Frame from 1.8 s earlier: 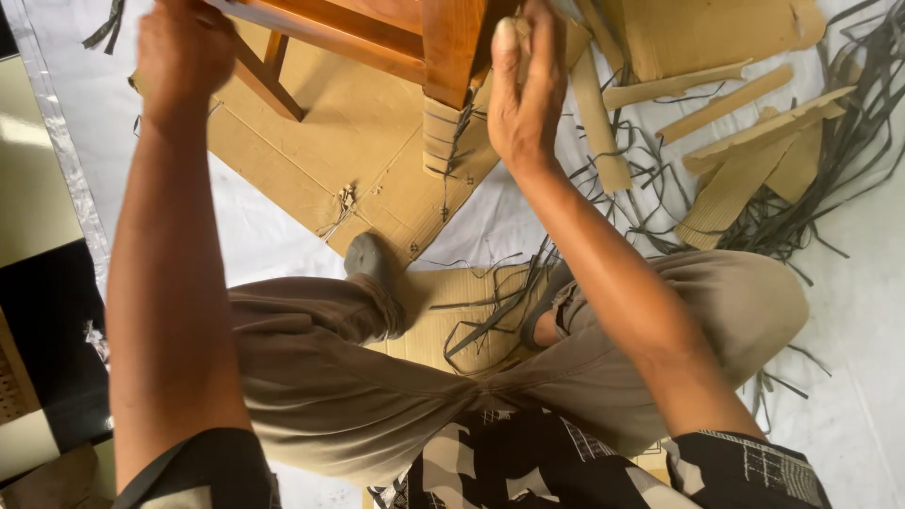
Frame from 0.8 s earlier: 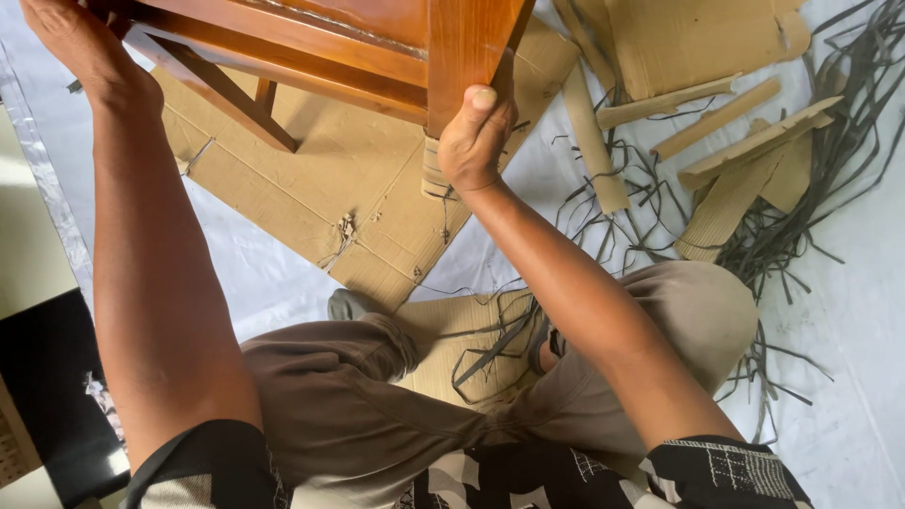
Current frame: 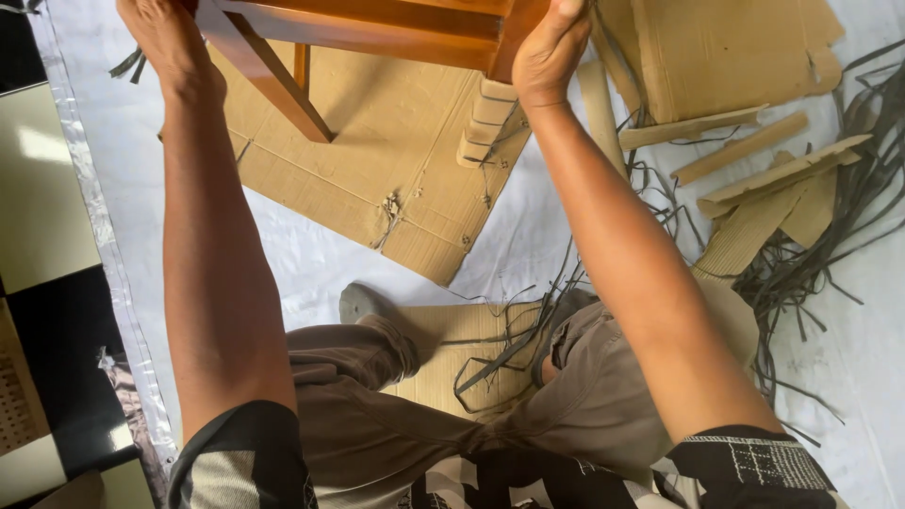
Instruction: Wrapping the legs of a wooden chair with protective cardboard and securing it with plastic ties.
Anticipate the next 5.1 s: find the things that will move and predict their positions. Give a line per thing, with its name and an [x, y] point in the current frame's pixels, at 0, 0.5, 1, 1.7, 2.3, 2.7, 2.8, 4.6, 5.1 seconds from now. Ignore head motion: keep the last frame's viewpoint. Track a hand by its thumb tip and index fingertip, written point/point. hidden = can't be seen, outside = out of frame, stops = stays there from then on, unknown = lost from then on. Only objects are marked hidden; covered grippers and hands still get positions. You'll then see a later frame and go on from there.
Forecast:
wooden chair: [368, 28] [388, 24] [396, 25] [393, 27] [400, 26] [396, 27] [393, 25] [371, 52] [335, 43]
large flat cardboard sheet: [375, 141] [366, 130] [369, 132] [378, 125] [407, 123] [415, 119] [412, 114] [392, 143] [376, 166]
left hand: outside [168, 3]/[218, 20] [252, 36]/[248, 21] [260, 31]/[249, 21] [342, 61]/[315, 32] [309, 37]/[267, 24] [300, 9]/[283, 7] [302, 12]/[311, 11] [349, 43]/[333, 41]

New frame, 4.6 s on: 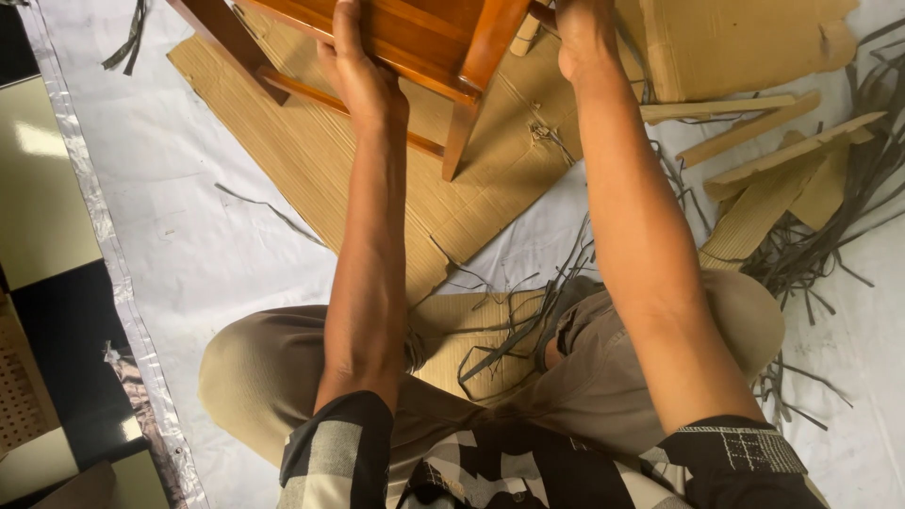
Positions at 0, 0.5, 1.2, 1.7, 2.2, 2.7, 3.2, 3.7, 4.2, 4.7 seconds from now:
wooden chair: [403, 42] [367, 33] [341, 36] stops
large flat cardboard sheet: [424, 141] [408, 166] stops
corrugated cardboard strip: [749, 219] [749, 219] [749, 219] [749, 219] [749, 219] [782, 226] [717, 219] [645, 238] [595, 261] [518, 192]
left hand: [343, 10]/[350, 7] [392, 46]/[372, 40] [484, 161]/[488, 174] [547, 250]/[541, 244] [562, 267]/[558, 263] [557, 268]/[554, 265] [597, 244]/[592, 237] [540, 240]/[549, 235] [481, 273]/[478, 262] [444, 227]/[445, 218]
right hand: outside outside [557, 146]/[546, 155] [608, 239]/[600, 244] [695, 273]/[689, 275] [722, 271]/[721, 269] [616, 250]/[626, 251] [609, 256]/[603, 257] [614, 237]/[581, 212] [532, 172]/[515, 180]

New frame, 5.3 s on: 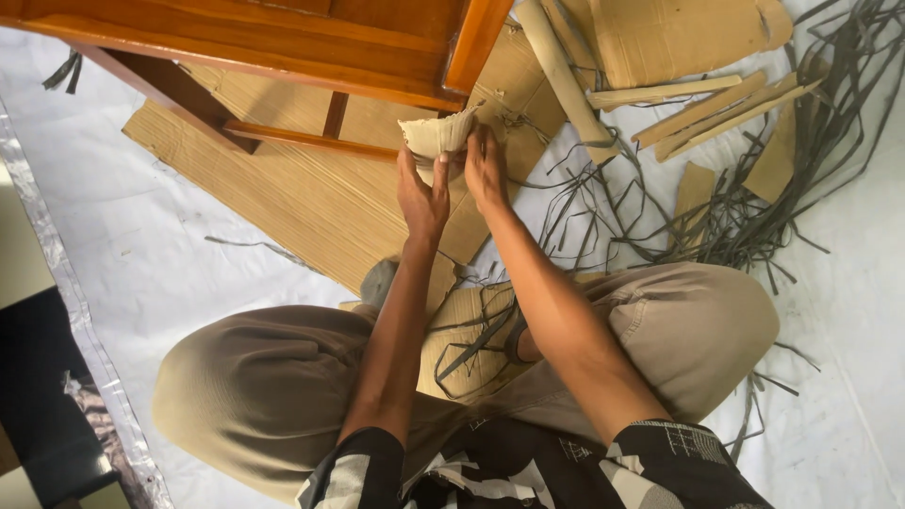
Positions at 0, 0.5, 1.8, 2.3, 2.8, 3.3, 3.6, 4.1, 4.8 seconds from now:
corrugated cardboard strip: [438, 141] [443, 137] [444, 131] [447, 150] [459, 158] [458, 164] [452, 158] stops
black plastic tie: [526, 184] [526, 184] [526, 184] [526, 184] [526, 184] [530, 182] [526, 166] [484, 136] [434, 153]
left hand: [443, 156]/[409, 135] [438, 148]/[424, 118] [474, 132]/[447, 113] [474, 153]/[453, 138] [490, 166]/[428, 136] [480, 181]/[416, 153] [467, 163]/[422, 135] [462, 169]/[438, 133] [422, 173]/[427, 131]
right hand: [473, 126]/[466, 128] [453, 158]/[459, 133] [455, 165]/[460, 116] [461, 192]/[465, 155] [520, 221]/[528, 209] [534, 218]/[530, 201] [513, 188]/[512, 182] [474, 146]/[475, 128] [431, 162]/[437, 130]

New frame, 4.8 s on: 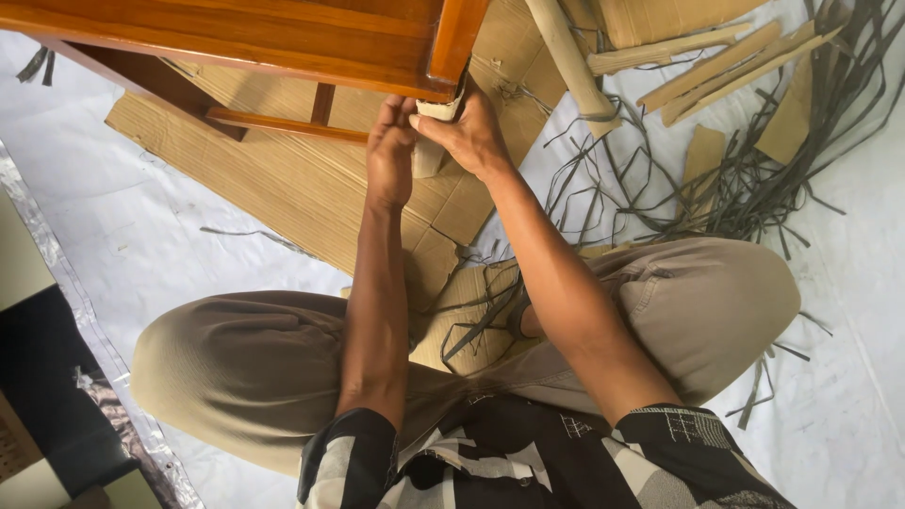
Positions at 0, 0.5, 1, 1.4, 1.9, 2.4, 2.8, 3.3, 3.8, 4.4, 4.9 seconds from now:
black plastic tie: [417, 110] [390, 102] [426, 121] [439, 124] [441, 130] [432, 120] [432, 119] [432, 122] [431, 126] [432, 121] [432, 116]
left hand: [409, 139]/[413, 93] [398, 108]/[397, 110] [434, 124]/[430, 122] [442, 122]/[436, 126] [442, 121]/[435, 125] [433, 130]/[430, 130] [440, 126]/[432, 129] [446, 137]/[441, 139] [439, 143]/[425, 127] [435, 129]/[435, 142] [408, 117]/[435, 119]
right hand: [417, 124]/[422, 90] [416, 117]/[420, 84] [432, 124]/[437, 76] [456, 110]/[458, 102] [450, 117]/[448, 110] [441, 137]/[438, 131] [447, 155]/[442, 152] [444, 113]/[443, 128] [431, 120]/[427, 124] [451, 129]/[443, 121] [442, 124]/[442, 120]

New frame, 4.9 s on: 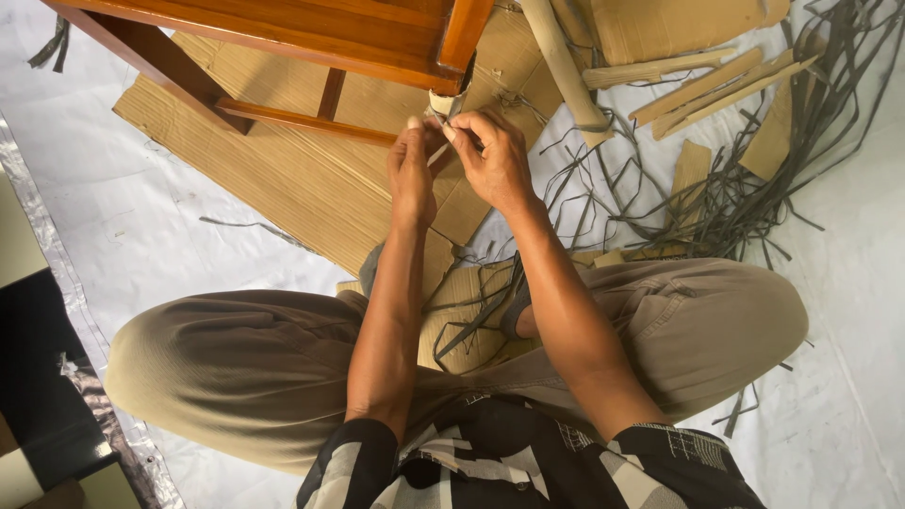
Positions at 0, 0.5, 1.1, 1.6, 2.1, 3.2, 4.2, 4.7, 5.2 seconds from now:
left hand: [415, 119]/[440, 122] [441, 120]/[444, 123] [447, 138]/[439, 127] [446, 135]/[442, 139] [441, 142]/[439, 146] [453, 162]/[450, 166] [450, 140]/[450, 140] [448, 130]/[446, 137] [445, 129]/[447, 131]
right hand: [449, 127]/[449, 124] [455, 128]/[456, 123] [449, 133]/[443, 126] [466, 135]/[463, 125] [471, 115]/[470, 102] [470, 114]/[473, 108] [457, 135]/[452, 128] [458, 139]/[454, 133] [461, 131]/[463, 124]

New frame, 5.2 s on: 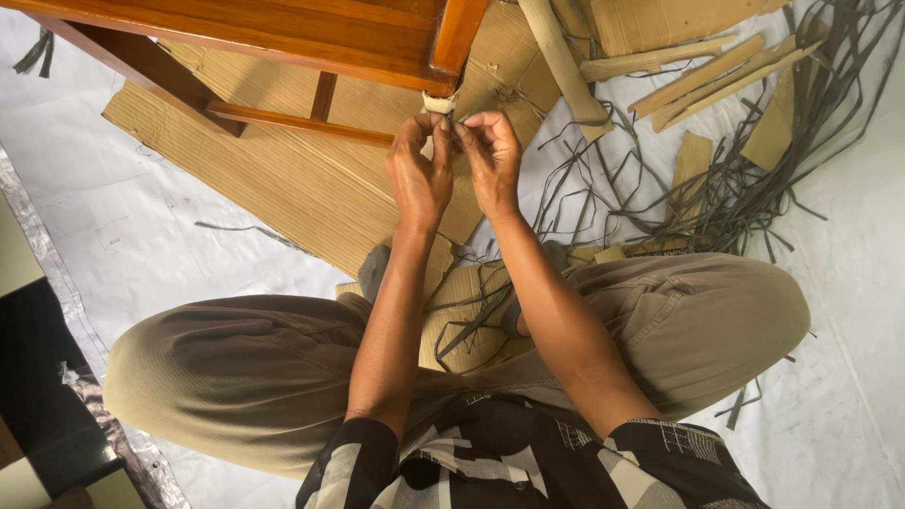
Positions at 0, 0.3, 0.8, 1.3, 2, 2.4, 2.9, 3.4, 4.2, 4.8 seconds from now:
black plastic tie: hidden hidden hidden hidden hidden hidden [554, 190] [554, 190] [550, 198] [489, 207]
left hand: [441, 123]/[443, 125] [442, 124]/[443, 126] [445, 136]/[448, 139] [451, 130]/[446, 125] [442, 114]/[437, 117] [441, 112]/[437, 114] [458, 121]/[433, 126] [468, 161]/[459, 172] [492, 230]/[486, 230] [480, 202]/[481, 205]
right hand: [457, 125]/[459, 117] [459, 127]/[455, 118] [458, 133]/[450, 119] [457, 136]/[452, 122] [461, 127]/[465, 118] [459, 134]/[461, 129] [456, 154]/[455, 148] [515, 208]/[514, 205] [534, 210]/[537, 201] [501, 224]/[499, 225]

